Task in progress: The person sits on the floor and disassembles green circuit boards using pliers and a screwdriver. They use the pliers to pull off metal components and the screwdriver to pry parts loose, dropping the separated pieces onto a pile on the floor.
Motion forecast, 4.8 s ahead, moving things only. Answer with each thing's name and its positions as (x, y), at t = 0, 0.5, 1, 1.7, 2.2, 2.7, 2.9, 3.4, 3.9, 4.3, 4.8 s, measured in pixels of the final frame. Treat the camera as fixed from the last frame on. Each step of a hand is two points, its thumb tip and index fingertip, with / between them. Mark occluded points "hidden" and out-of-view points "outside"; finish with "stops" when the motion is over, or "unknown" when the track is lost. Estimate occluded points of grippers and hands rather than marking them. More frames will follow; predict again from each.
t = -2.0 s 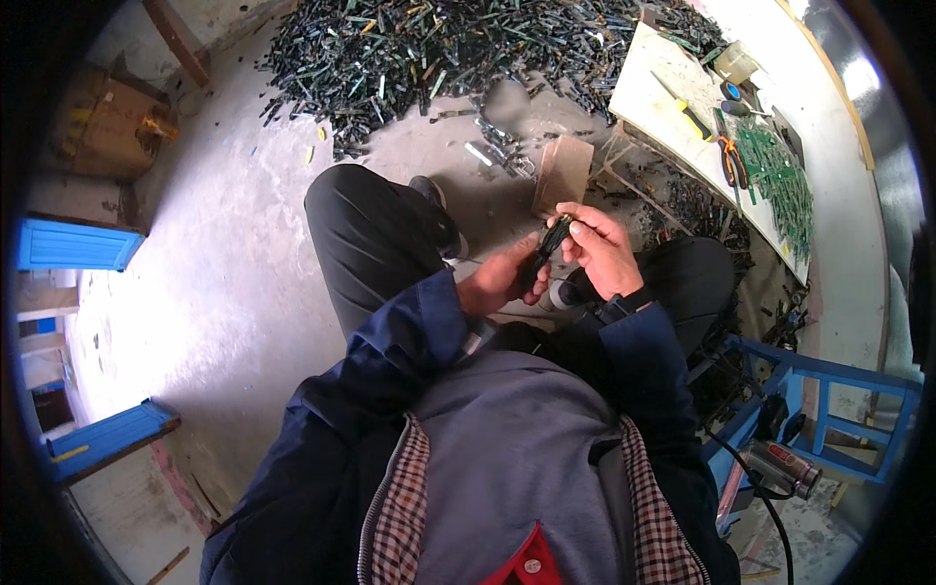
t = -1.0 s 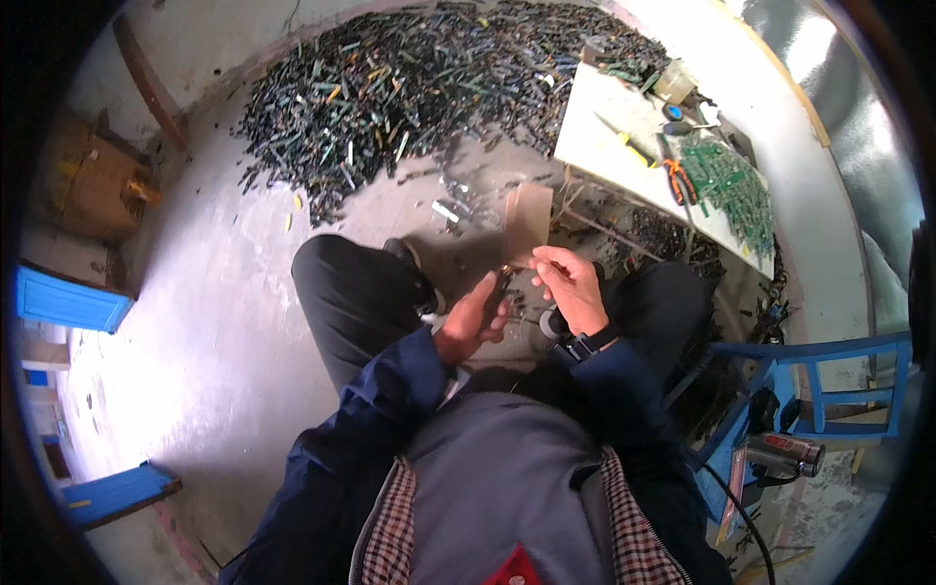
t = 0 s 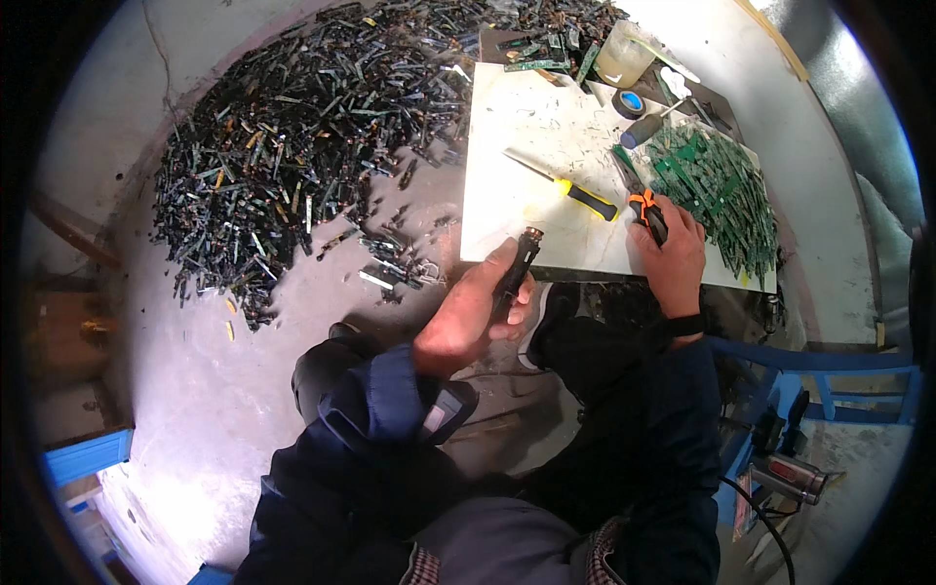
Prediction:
green circuit board strip with black casing: (516, 273) (511, 305) (518, 305) (463, 288) (459, 292) (457, 293) (461, 292) (459, 292) (467, 290) (470, 289) (475, 285)
orange and black long-nose pliers: (642, 203) (734, 267) (709, 215) (500, 362) (500, 346) (502, 342) (505, 340) (498, 343) stops
left hand: (505, 238)/(521, 297) (507, 267)/(517, 319) (515, 268)/(525, 315) (447, 259)/(483, 288) (444, 261)/(472, 307) (441, 261)/(470, 309) (447, 258)/(477, 307) (446, 261)/(477, 303) (448, 257)/(487, 299) (451, 260)/(495, 299) (450, 259)/(496, 287)
right hand: (638, 229)/(661, 197) (746, 274)/(729, 257) (702, 224)/(695, 210) (529, 396)/(488, 371) (520, 365)/(483, 354) (534, 369)/(482, 351) (539, 370)/(485, 349) (531, 370)/(476, 347) (525, 365)/(474, 342) (521, 352)/(472, 347) (523, 359)/(469, 361)

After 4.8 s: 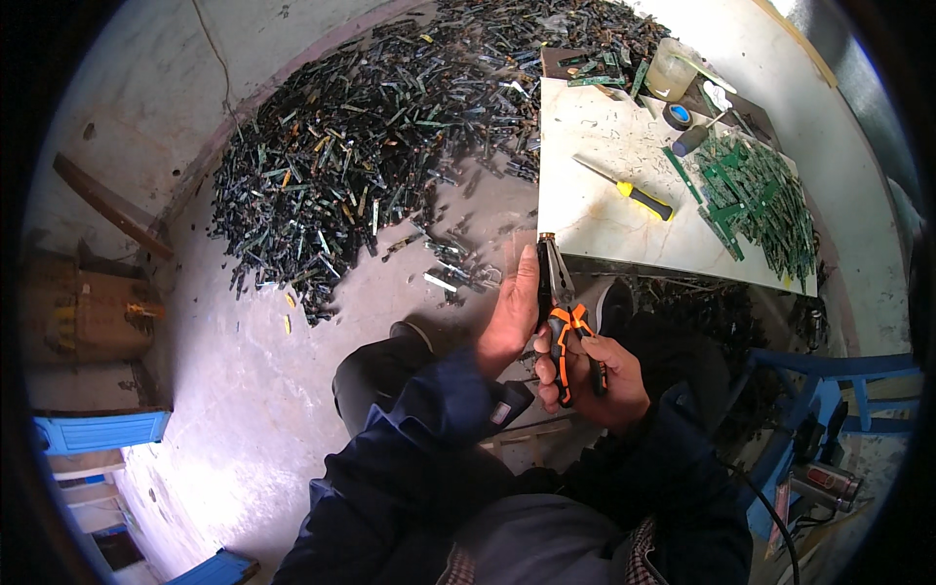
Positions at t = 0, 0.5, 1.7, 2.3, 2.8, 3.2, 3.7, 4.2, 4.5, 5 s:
green circuit board strip with black casing: (544, 278) (549, 280) (524, 296) (522, 289) (528, 294) (535, 292) (538, 289) (536, 295) (518, 312) (514, 312)
orange and black long-nose pliers: (567, 319) (568, 322) (643, 309) (583, 335) (568, 335) (562, 330) (557, 327) (568, 329) (571, 335) (573, 321)
left hand: (523, 252)/(563, 281) (530, 256)/(566, 287) (513, 266)/(517, 321) (509, 256)/(520, 310) (519, 256)/(530, 310) (523, 258)/(549, 303) (520, 262)/(559, 298) (523, 264)/(533, 318) (517, 299)/(518, 324) (507, 289)/(527, 312)
right hand: (592, 338)/(540, 343) (584, 331)/(542, 349) (638, 316)/(624, 318) (597, 344)/(562, 355) (582, 347)/(548, 364) (580, 336)/(540, 362) (574, 323)/(537, 345) (581, 333)/(559, 360) (574, 349)/(582, 373) (575, 340)/(592, 337)

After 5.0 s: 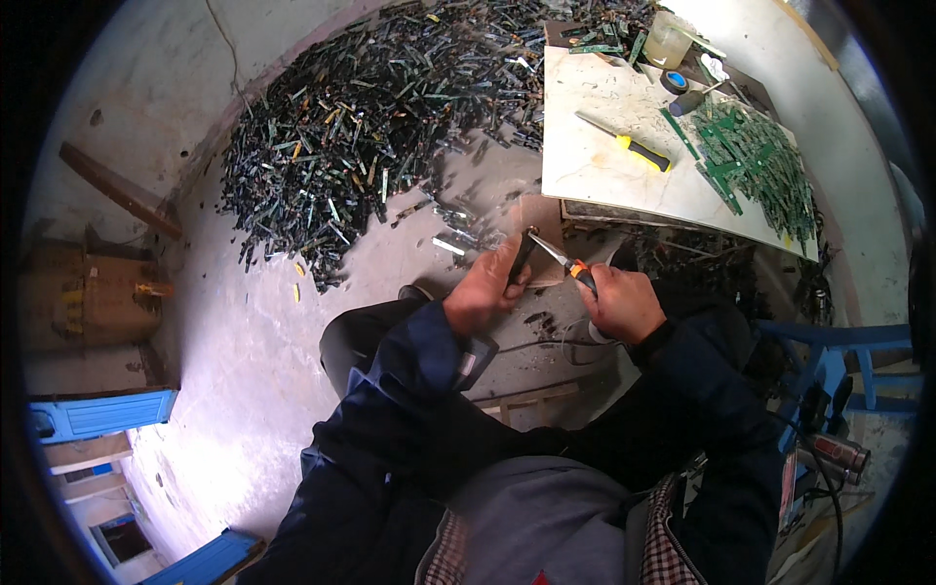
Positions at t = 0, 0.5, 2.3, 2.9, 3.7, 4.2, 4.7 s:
green circuit board strip with black casing: (521, 259) (528, 256) (539, 252) (525, 283) (485, 340) (494, 350) (500, 344)
orange and black long-nose pliers: (578, 271) (562, 293) (560, 293) (575, 315) (539, 376) (532, 394) (532, 388)
left hand: (514, 236)/(533, 261) (520, 224)/(529, 278) (528, 222)/(543, 272) (523, 254)/(522, 305) (477, 310)/(491, 358) (486, 316)/(503, 360) (490, 317)/(530, 341)
right hand: (580, 289)/(597, 286) (573, 297)/(552, 318) (573, 289)/(534, 313) (578, 325)/(573, 348) (552, 372)/(531, 383) (547, 381)/(522, 407) (548, 377)/(520, 403)

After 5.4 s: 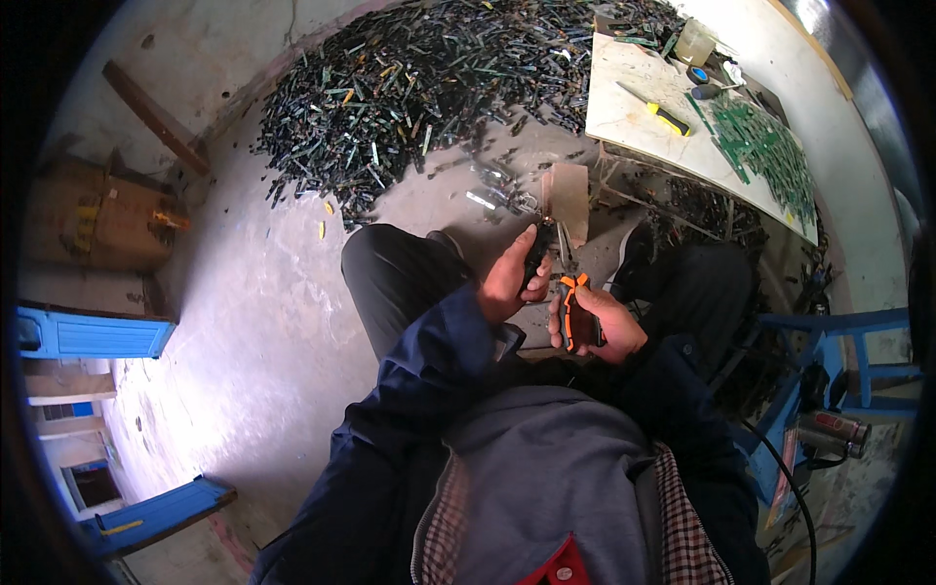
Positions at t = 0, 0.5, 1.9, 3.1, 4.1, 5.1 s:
green circuit board strip with black casing: (535, 256) (536, 253) (590, 163) (590, 160) (575, 153) (617, 148)
orange and black long-nose pliers: (572, 284) (615, 243) (698, 126) stops
left hand: (529, 227)/(541, 270) (531, 225)/(541, 270) (586, 142)/(596, 172) (581, 134)/(605, 168) (571, 146)/(591, 156) (585, 137)/(595, 166)
right hand: (582, 284)/(556, 309) (620, 254)/(605, 262) (640, 148)/(644, 142) (604, 148)/(593, 138) (589, 171)/(590, 152) (642, 143)/(633, 134)

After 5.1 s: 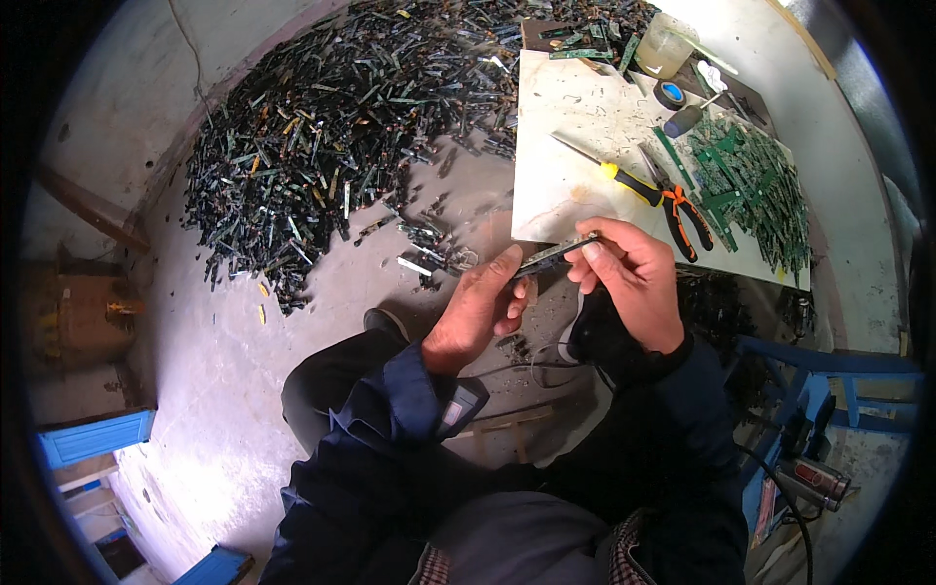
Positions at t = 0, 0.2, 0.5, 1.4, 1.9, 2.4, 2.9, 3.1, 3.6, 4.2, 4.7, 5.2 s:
green circuit board strip with black casing: (554, 256) (551, 248) (555, 248) (563, 259) (546, 268) (545, 271) (538, 276) (540, 272) (535, 257) (556, 251) (550, 238) (540, 232)
left hand: (507, 246)/(526, 280) (510, 248)/(524, 286) (515, 255)/(518, 301) (529, 274)/(525, 313) (502, 264)/(504, 322) (507, 265)/(518, 319) (497, 258)/(505, 313) (494, 256)/(504, 310) (466, 229)/(509, 288) (507, 208)/(561, 237) (551, 219)/(561, 264) (540, 216)/(560, 271)
right hand: (591, 247)/(578, 230) (584, 243)/(571, 226) (588, 239)/(570, 223) (599, 240)/(574, 236) (589, 249)/(568, 242) (574, 256)/(563, 247) (580, 259)/(569, 252) (579, 258)/(568, 251) (577, 257)/(568, 251) (608, 264)/(599, 258) (576, 272)/(584, 268) (577, 261)/(574, 255)

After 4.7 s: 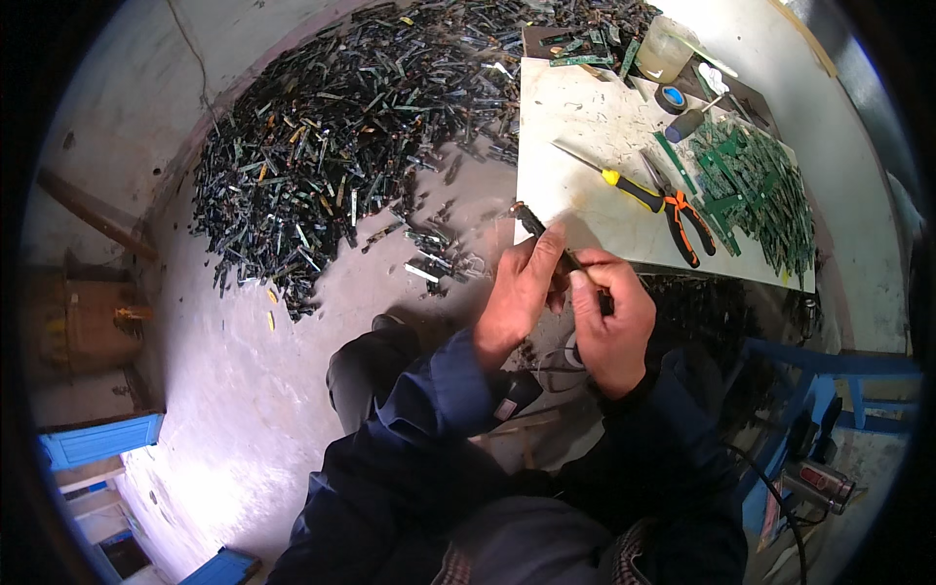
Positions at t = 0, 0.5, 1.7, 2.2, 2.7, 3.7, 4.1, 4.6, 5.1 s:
yellow and black screwdriver: (613, 178) (613, 178) (613, 178) (613, 178) (611, 176) (643, 242) (631, 250) (611, 263) (601, 253)
left hand: (553, 227)/(564, 271) (542, 224)/(563, 278) (547, 241)/(564, 264) (548, 238)/(567, 263) (539, 244)/(548, 266) (533, 232)/(544, 264) (534, 237)/(546, 270) (536, 234)/(549, 268) (551, 232)/(563, 271)
right hand: (578, 279)/(586, 275) (579, 268)/(576, 262) (555, 278)/(559, 262) (584, 245)/(590, 235) (636, 200)/(650, 174) (679, 235)/(674, 236) (666, 240)/(667, 253) (630, 269)/(643, 257) (611, 261)/(631, 256)

